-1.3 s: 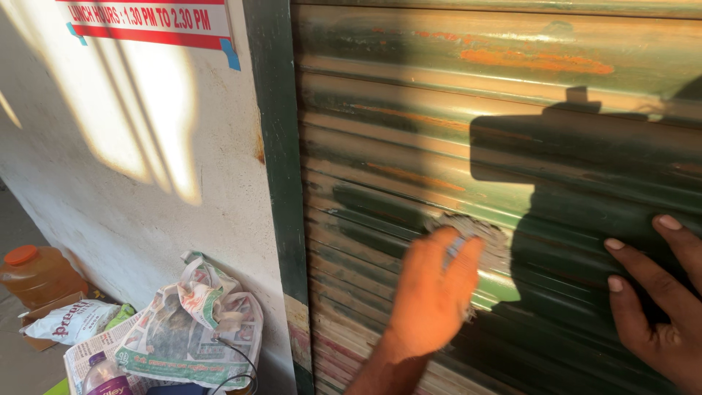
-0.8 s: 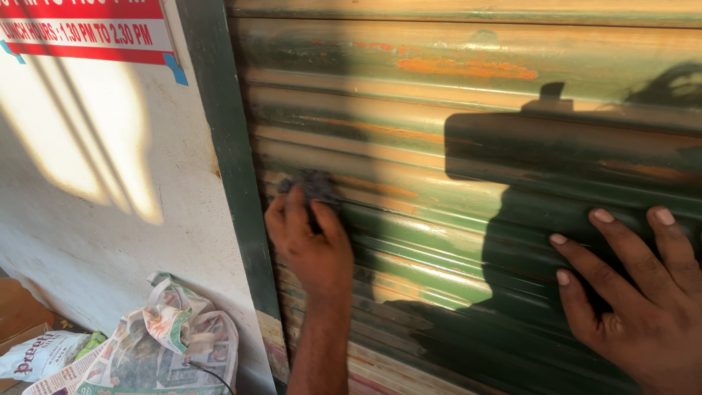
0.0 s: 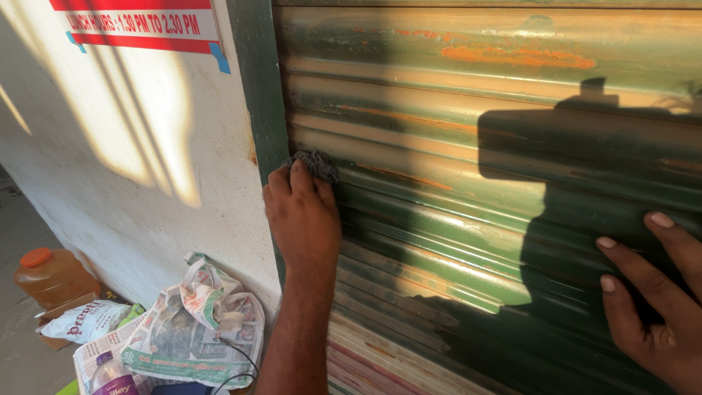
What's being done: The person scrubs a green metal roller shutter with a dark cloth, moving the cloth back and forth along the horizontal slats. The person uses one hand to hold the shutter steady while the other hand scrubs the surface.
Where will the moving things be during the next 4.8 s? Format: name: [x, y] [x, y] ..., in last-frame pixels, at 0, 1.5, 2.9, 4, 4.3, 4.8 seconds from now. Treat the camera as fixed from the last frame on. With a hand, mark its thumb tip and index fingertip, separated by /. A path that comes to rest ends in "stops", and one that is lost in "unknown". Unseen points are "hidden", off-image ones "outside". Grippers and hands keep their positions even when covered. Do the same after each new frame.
dark grey cloth: [314, 168] [327, 150] [426, 200] [400, 179] outside [393, 107]
left hand: [314, 181]/[300, 164] [331, 162]/[317, 149] [409, 231]/[353, 177] [416, 242]/[364, 189] [415, 242]/[360, 188] [417, 245]/[366, 193]
right hand: [614, 279]/[616, 250] [578, 282]/[584, 251] [446, 213]/[419, 177] [424, 208]/[400, 175] outside [366, 141]/[341, 114]

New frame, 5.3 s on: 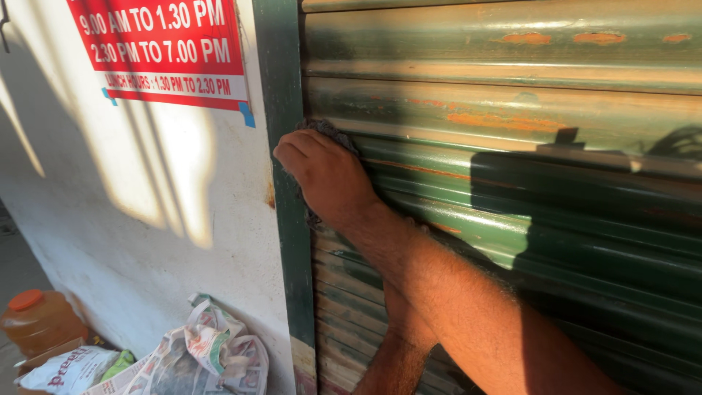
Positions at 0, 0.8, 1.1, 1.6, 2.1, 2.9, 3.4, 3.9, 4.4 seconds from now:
dark grey cloth: [325, 140] outside outside [631, 166] [658, 189] [342, 142] outside outside hidden
left hand: [476, 292]/[430, 234] [474, 278]/[427, 227] [472, 279]/[424, 228] [471, 284]/[424, 234] [479, 290]/[429, 237] [482, 294]/[432, 241] [507, 290]/[445, 234] outside outside
right hand: [288, 166]/[281, 153] outside outside [626, 203]/[603, 164] [660, 215]/[650, 175] [357, 151]/[346, 130] outside outside unknown

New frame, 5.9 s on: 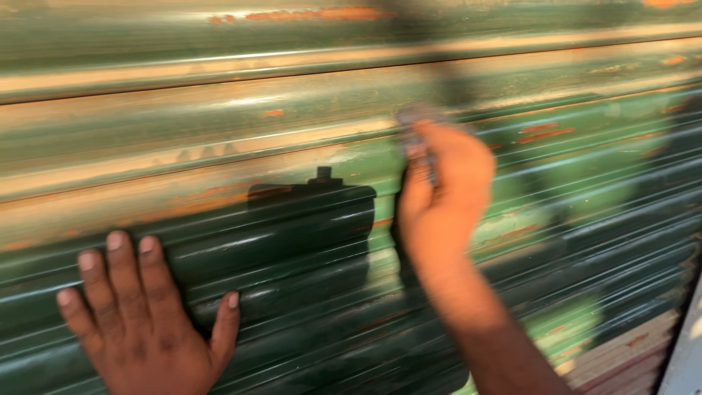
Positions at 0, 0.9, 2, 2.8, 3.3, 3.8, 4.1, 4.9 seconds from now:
dark grey cloth: [419, 140] [173, 168] outside hidden outside [420, 197] [467, 145] [496, 94]
left hand: [225, 291]/[141, 244] outside outside unknown
right hand: [422, 156]/[421, 140] [173, 205]/[157, 190] unknown

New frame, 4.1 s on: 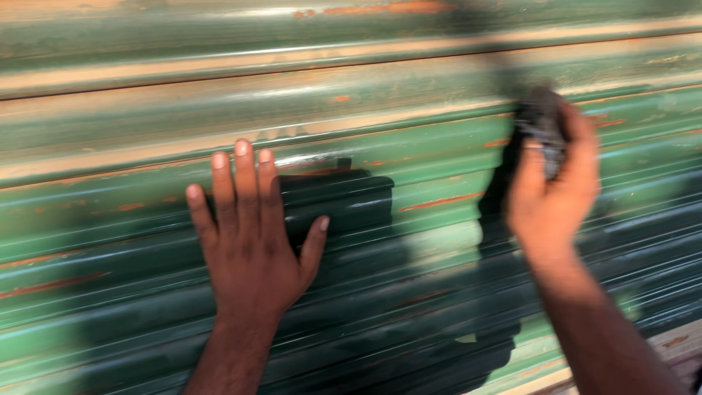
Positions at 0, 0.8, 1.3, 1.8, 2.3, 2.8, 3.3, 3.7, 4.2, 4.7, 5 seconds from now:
dark grey cloth: [541, 129] [568, 85] [544, 86] [697, 77] outside outside outside outside outside [698, 227] [683, 234]
left hand: [322, 214]/[261, 156] [312, 219]/[248, 166] [432, 212]/[386, 147] [615, 158]/[593, 91] [607, 144]/[578, 95] [607, 144]/[577, 93] [599, 149]/[573, 94] [587, 147]/[568, 95] [582, 150]/[564, 98] [593, 151]/[567, 100] [598, 149]/[569, 102]
right hand: [530, 145]/[549, 112] [556, 101]/[560, 83] [542, 102]/[544, 83] [688, 80]/[697, 65] outside outside outside outside outside [697, 237]/[698, 227] [701, 239]/[701, 224]

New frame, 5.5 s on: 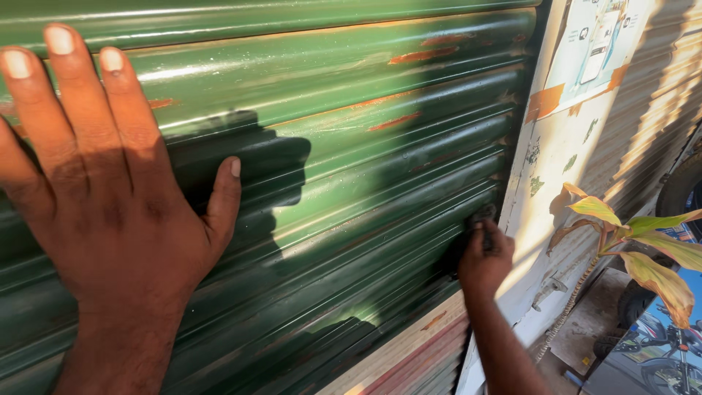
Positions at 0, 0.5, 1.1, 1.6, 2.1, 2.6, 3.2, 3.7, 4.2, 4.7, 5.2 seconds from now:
dark grey cloth: [480, 225] [496, 226] [362, 324] outside outside outside [330, 339] [471, 253] [383, 370] outside outside
left hand: [206, 173]/[106, 80] [202, 171]/[100, 77] [198, 172]/[92, 72] outside outside outside [268, 393]/[266, 363] [279, 383]/[276, 367] [270, 386]/[263, 354] outside outside
right hand: [477, 227]/[482, 222] [490, 230]/[496, 225] [371, 318]/[373, 305] outside outside outside [323, 357]/[328, 342] [464, 257]/[468, 252] [398, 357]/[390, 339] outside outside

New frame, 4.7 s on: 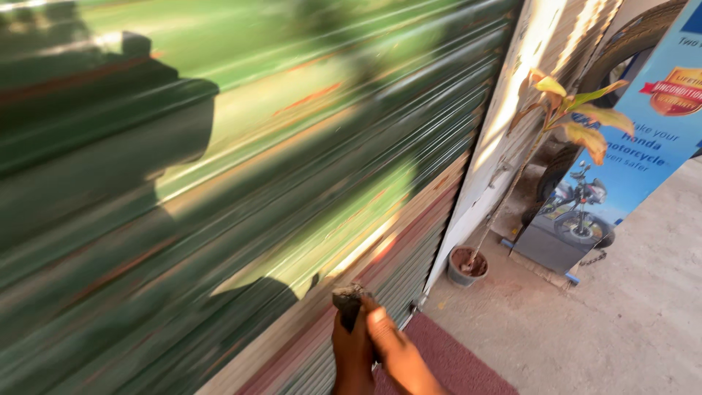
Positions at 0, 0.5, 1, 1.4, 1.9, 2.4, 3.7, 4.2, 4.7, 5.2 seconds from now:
dark grey cloth: [350, 302] [354, 330] [399, 246] [398, 246] [393, 241] [402, 240] [451, 87] [500, 50] [397, 90] [429, 85]
left hand: [374, 312]/[356, 292] [359, 341]/[346, 325] [398, 258]/[387, 242] [397, 256]/[387, 240] [392, 248]/[383, 232] [400, 250]/[392, 233] [355, 150]/[331, 75] [359, 152]/[334, 79] [356, 153]/[334, 80] [348, 160]/[329, 81]
right hand: [377, 311]/[364, 302] outside outside [396, 355]/[377, 367] [397, 368]/[374, 369] [418, 380]/[384, 364] [433, 99]/[460, 70] [501, 61]/[516, 27] [419, 112]/[413, 73] [433, 120]/[431, 79]

